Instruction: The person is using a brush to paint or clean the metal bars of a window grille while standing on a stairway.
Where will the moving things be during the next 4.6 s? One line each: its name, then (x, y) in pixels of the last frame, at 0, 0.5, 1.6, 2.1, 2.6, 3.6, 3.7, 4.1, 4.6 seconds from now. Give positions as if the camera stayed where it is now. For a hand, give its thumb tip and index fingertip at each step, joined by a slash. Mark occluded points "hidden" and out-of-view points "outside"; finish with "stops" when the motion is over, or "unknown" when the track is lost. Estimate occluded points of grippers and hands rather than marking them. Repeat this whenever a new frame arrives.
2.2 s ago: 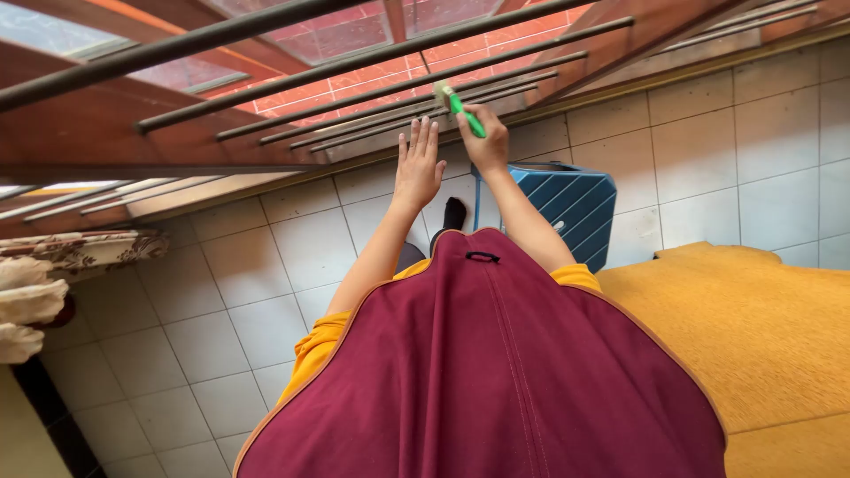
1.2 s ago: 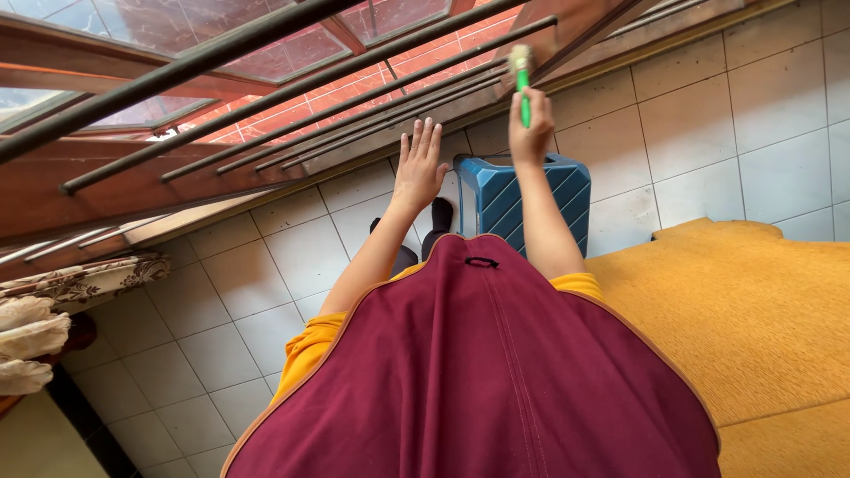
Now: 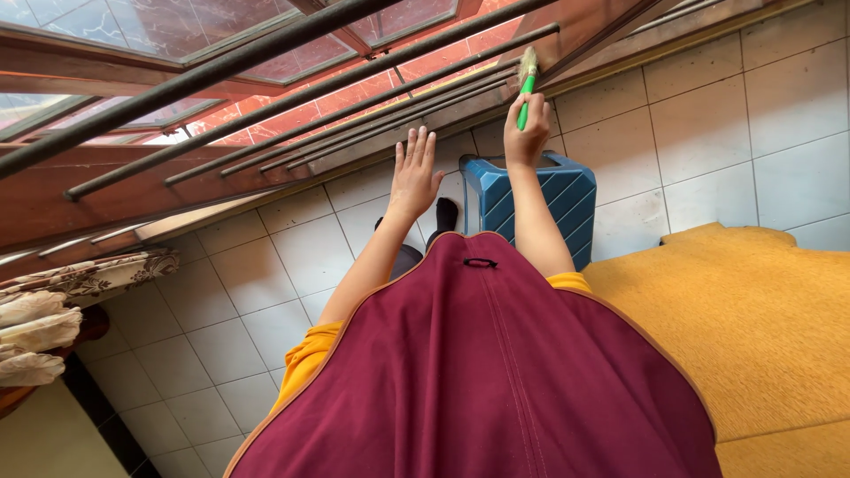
green-handled paintbrush: (527, 86) (497, 98) (487, 93) (466, 100) (496, 87) (402, 137) (448, 121) (438, 114) (448, 115)
left hand: (442, 172)/(431, 132) (442, 174)/(429, 135) (437, 176)/(424, 136) (435, 179)/(421, 140) (430, 181)/(414, 143) (383, 210)/(359, 177) (378, 211)/(354, 178) (374, 210)/(348, 178) (371, 207)/(344, 177)
right hand: (522, 93)/(525, 98) (505, 98)/(508, 101) (484, 96)/(486, 96) (469, 100)/(476, 100) (490, 91)/(495, 95) (403, 143)/(406, 139) (444, 124)/(449, 122) (430, 119)/(437, 119) (445, 118)/(451, 118)

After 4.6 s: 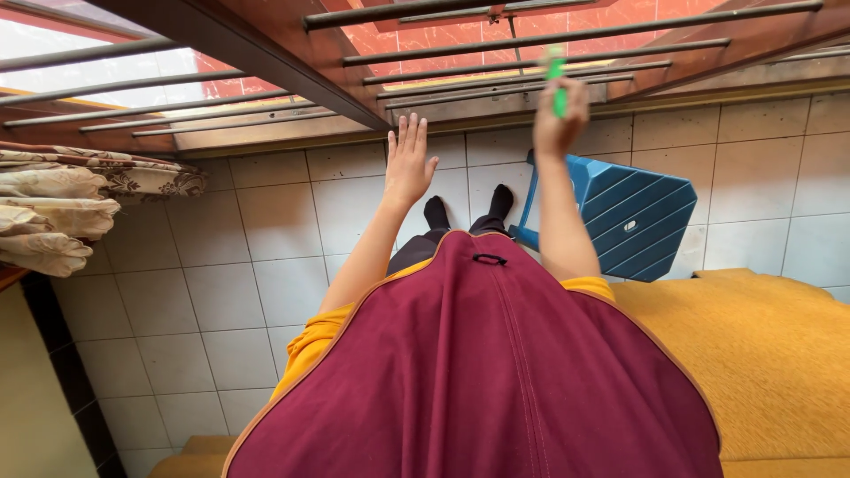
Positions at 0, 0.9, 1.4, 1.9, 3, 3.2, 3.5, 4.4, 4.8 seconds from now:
green-handled paintbrush: (556, 78) (531, 67) (416, 82) (426, 60) (376, 80) (374, 67) (379, 84) (467, 120) (455, 117)
left hand: (436, 159)/(422, 119) (418, 158)/(399, 119) (396, 168)/(370, 134) (382, 174)/(355, 140) (379, 173)/(352, 139) (379, 172)/(352, 138) (382, 172)/(357, 137) (433, 164)/(415, 125) (430, 164)/(409, 129)
right hand: (553, 81)/(559, 82) (527, 71)/(533, 74) (412, 87)/(418, 89) (448, 60)/(449, 63) (380, 61)/(387, 70) (380, 63)/(384, 68) (381, 75)/(389, 80) (475, 114)/(477, 115) (462, 109)/(466, 110)

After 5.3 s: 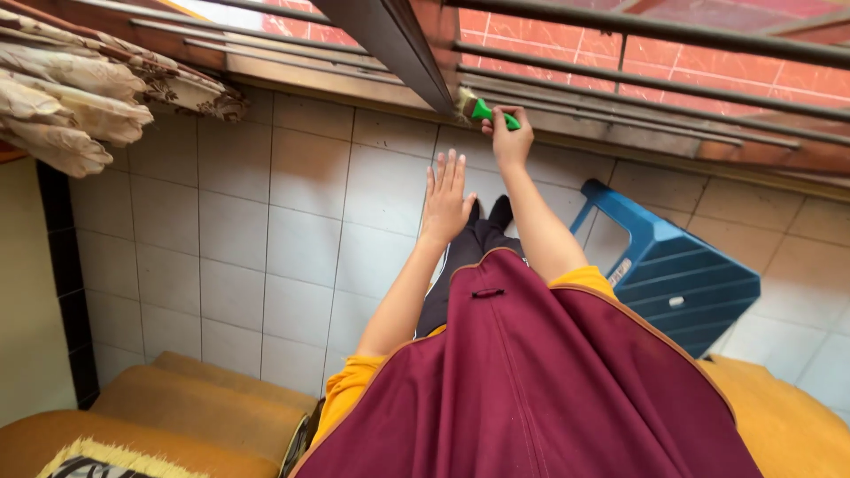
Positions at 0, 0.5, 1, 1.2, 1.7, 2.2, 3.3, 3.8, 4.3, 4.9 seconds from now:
green-handled paintbrush: (485, 112) (504, 94) (487, 123) (496, 140) (554, 152) (681, 164) (808, 200) outside outside hidden
left hand: (474, 195)/(460, 155) (465, 194)/(448, 157) (480, 191)/(466, 149) (486, 190)/(473, 147) (500, 187)/(487, 140) (560, 184)/(551, 113) (612, 193)/(619, 89) (667, 52)/outside (655, 50)/outside (654, 61)/outside
right hand: (497, 105)/(498, 107) (520, 95)/(521, 94) (502, 122)/(503, 125) (509, 134)/(509, 135) (561, 152)/(565, 146) (691, 184)/(709, 167) (799, 257)/outside outside outside unknown

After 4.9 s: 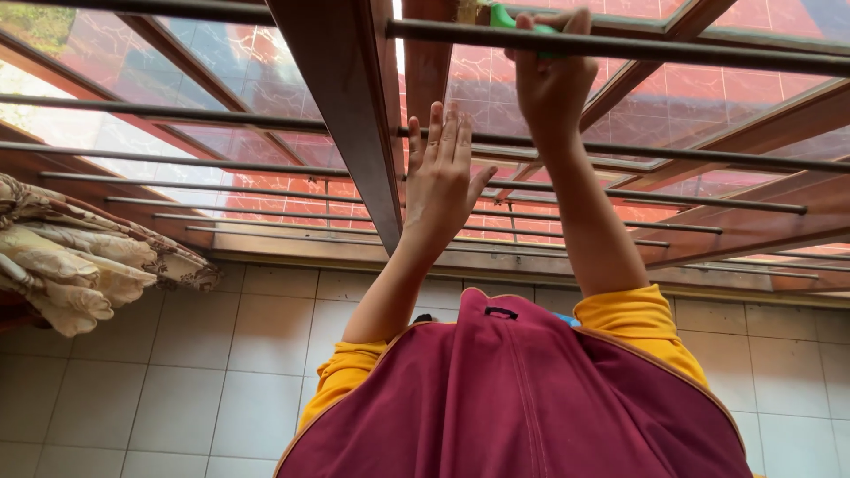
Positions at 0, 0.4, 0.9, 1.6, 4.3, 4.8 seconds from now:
green-handled paintbrush: (507, 21) (518, 21) (566, 29) hidden (497, 28) (491, 22)
left hand: (494, 166)/(462, 115) (493, 169)/(460, 119) (496, 171)/(462, 120) (486, 171)/(452, 120) (483, 172)/(451, 119) (475, 181)/(440, 126)
right hand: (521, 24)/(535, 26) (536, 21)/(546, 24) (548, 22)/(545, 39) (535, 12)/(535, 31) outside (512, 6)/(519, 15)

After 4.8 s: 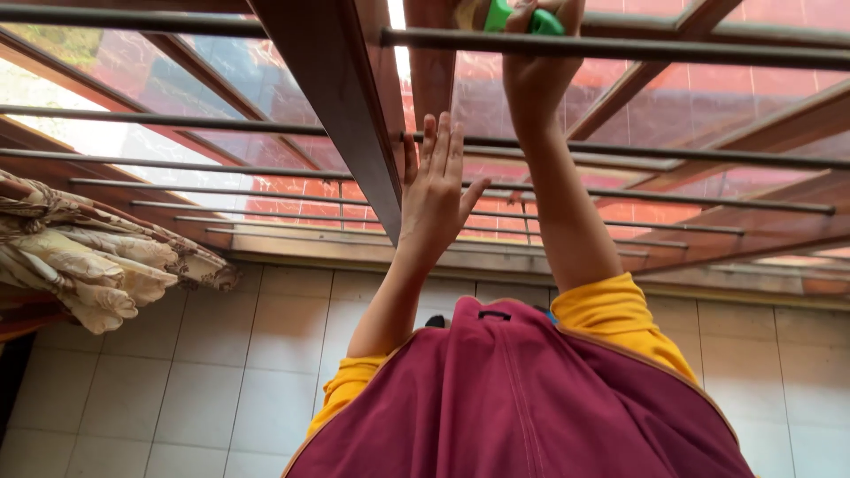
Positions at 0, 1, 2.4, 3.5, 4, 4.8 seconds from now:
green-handled paintbrush: (506, 16) (529, 59) (531, 67) (728, 73) (726, 79) (735, 70)
left hand: (489, 178)/(454, 123) (508, 170)/(479, 112) (547, 173)/(525, 117) (598, 184)/(594, 121) (601, 184)/(598, 120) (608, 178)/(601, 117)
right hand: outside/(535, 8) (529, 61)/(543, 42) (519, 95)/(531, 81) (729, 59)/(754, 58) (729, 73)/(736, 82) (767, 58)/(794, 65)

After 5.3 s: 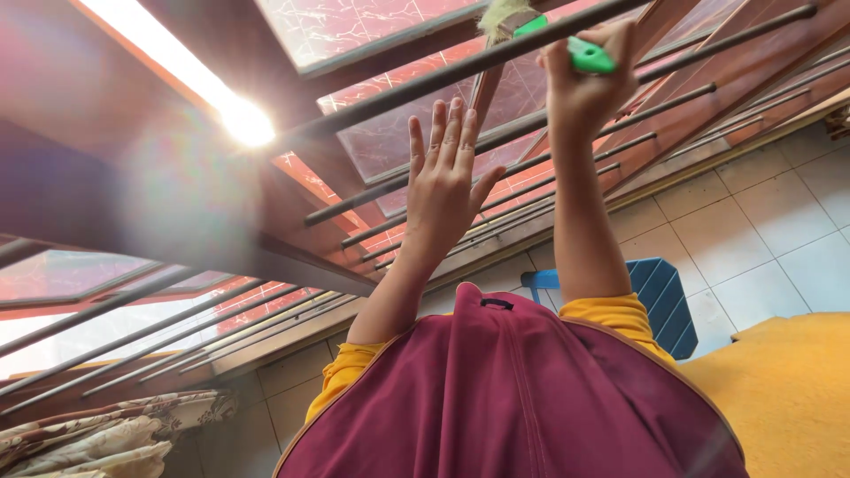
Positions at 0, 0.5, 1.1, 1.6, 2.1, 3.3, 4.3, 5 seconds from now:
green-handled paintbrush: (545, 36) (505, 42) (586, 43) (581, 49) (476, 80) (517, 73) (367, 130) (380, 146)
left hand: (501, 166)/(466, 108) (504, 158)/(465, 104) (484, 178)/(444, 133) (483, 185)/(440, 137) (481, 183)/(438, 135) (430, 215)/(377, 172) (421, 222)/(365, 182) (414, 231)/(356, 193)
right hand: (562, 25)/(579, 40) (531, 24)/(542, 18) (563, 11)/(577, 10) (564, 14)/(566, 14) (461, 67)/(477, 69) (514, 51)/(519, 62) (370, 121)/(378, 116) (350, 129)/(360, 126)

